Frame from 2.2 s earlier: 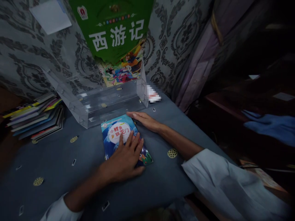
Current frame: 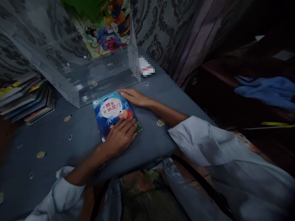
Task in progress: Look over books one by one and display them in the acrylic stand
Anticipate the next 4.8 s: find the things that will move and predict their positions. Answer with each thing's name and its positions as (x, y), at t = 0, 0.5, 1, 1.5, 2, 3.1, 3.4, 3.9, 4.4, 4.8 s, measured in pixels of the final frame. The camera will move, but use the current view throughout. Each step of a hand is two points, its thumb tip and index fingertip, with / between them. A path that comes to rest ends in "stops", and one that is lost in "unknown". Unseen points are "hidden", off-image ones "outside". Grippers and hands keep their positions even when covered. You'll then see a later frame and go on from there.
left hand: (136, 133)/(139, 126) (136, 131)/(138, 126) (136, 134)/(139, 125) (126, 122)/(127, 110) (105, 111)/(104, 102) (104, 111)/(103, 103) (101, 109)/(104, 103) (101, 110)/(104, 103) stops
right hand: (118, 94)/(113, 92) (119, 94)/(113, 92) (119, 95)/(114, 92) (119, 96)/(114, 93) (119, 96)/(114, 94) (124, 125)/(119, 112) (121, 137)/(111, 125) (107, 155)/(96, 146) (114, 157)/(102, 147) (126, 141)/(116, 132)

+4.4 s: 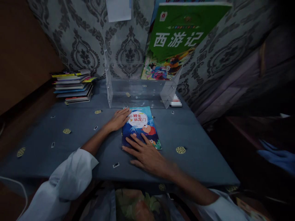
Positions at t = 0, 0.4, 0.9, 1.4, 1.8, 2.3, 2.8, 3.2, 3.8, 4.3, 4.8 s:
left hand: (130, 117)/(132, 111) (129, 118)/(131, 111) (133, 118)/(135, 112) (142, 114)/(148, 111) (145, 115)/(149, 112) (147, 114)/(151, 111) (147, 122)/(155, 120) (149, 129)/(155, 127) (148, 146)/(159, 147) (150, 143)/(156, 140) (132, 123)/(131, 115)
right hand: (129, 162)/(122, 147) (143, 153)/(136, 140) (143, 155)/(137, 140) (142, 155)/(137, 140) (142, 155)/(137, 140) (142, 155)/(138, 140) (145, 150)/(138, 140) (151, 148)/(157, 128) (153, 148)/(153, 131) (154, 147)/(152, 134) (154, 147)/(151, 135)

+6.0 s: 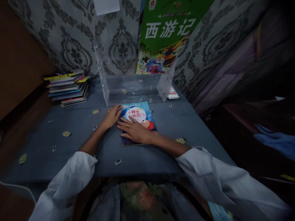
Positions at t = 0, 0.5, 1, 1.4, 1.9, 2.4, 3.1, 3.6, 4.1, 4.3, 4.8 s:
blue picture book with red carp: (138, 123) (138, 123) (138, 123) (138, 123) (138, 123) (138, 123) (138, 123) (138, 123) (143, 129) (144, 130) (149, 124)
left hand: (120, 111)/(122, 105) (122, 114)/(123, 107) (123, 115)/(126, 109) (126, 113)/(128, 110) (128, 114)/(130, 110) (129, 114)/(130, 109) (162, 159)/(168, 144) (156, 147)/(162, 139) (127, 118)/(123, 112) (125, 114)/(125, 113) (133, 100)/(140, 102)
right hand: (120, 135)/(116, 127) (139, 129)/(139, 119) (144, 124)/(143, 115) (143, 121)/(141, 114) (134, 119)/(133, 110) (143, 113)/(141, 107) (147, 106)/(142, 104) (143, 116)/(141, 109) (146, 125)/(144, 115) (145, 125)/(144, 116) (152, 111)/(149, 107)

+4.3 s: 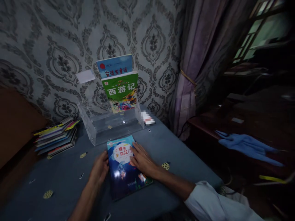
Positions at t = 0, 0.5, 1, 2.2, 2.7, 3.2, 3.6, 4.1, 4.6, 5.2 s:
blue picture book with red carp: (127, 165) (127, 157) (124, 147) (124, 106) (116, 74) (118, 84) (119, 88) (121, 93) stops
left hand: (109, 151)/(109, 150) (112, 137)/(120, 136) (116, 147)/(118, 140) (119, 115)/(111, 105) (111, 84)/(97, 72) (115, 92)/(104, 83) (113, 97)/(104, 90) (113, 99)/(107, 95) (112, 99)/(108, 96) (111, 105)/(108, 97)
right hand: (130, 157)/(128, 147) (130, 143)/(129, 138) (127, 158)/(128, 131) (139, 110)/(138, 106) (129, 79)/(128, 70) unknown

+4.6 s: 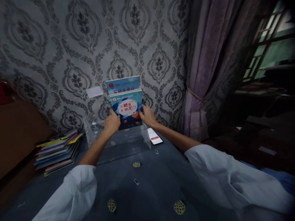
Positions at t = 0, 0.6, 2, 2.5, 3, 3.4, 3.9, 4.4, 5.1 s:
black book with colorful pictures: (65, 134) hidden (57, 138) (56, 139) (52, 143) (53, 154) (70, 187) (72, 191) (115, 195)
left hand: (118, 115)/(114, 112) (116, 121)/(113, 113) (65, 141)/(61, 138) (55, 146)/(56, 144) (53, 152)/(54, 143) (51, 172)/(57, 158) (59, 220)/(72, 195) (73, 180)/(72, 171) (115, 182)/(112, 169)
right hand: (140, 111)/(138, 108) (141, 123)/(139, 112) (136, 177)/(131, 175) (136, 177)/(131, 176) (135, 177)/(131, 177) stops

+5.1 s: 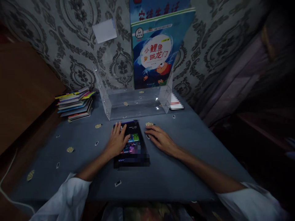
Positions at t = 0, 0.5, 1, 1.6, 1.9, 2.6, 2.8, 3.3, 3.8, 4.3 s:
black book with colorful pictures: (130, 143) (138, 143) (139, 144) (124, 147) (118, 145) (120, 143) (120, 143) (121, 143) (117, 146) (123, 144)
left hand: (129, 135)/(126, 125) (120, 129)/(122, 122) (122, 130)/(123, 124) (127, 129)/(129, 123) (131, 133)/(131, 125) (138, 143)/(137, 137) (138, 142)/(138, 138) (138, 143)/(138, 138) (129, 138)/(130, 131) (126, 134)/(122, 127)
right hand: (149, 135)/(143, 133) (145, 135)/(139, 133) (130, 137)/(127, 129) (144, 131)/(140, 127) (145, 133)/(139, 131) (146, 132)/(140, 130) (147, 131)/(140, 129) (147, 132)/(140, 129) (142, 138)/(138, 137) (140, 133)/(136, 128)

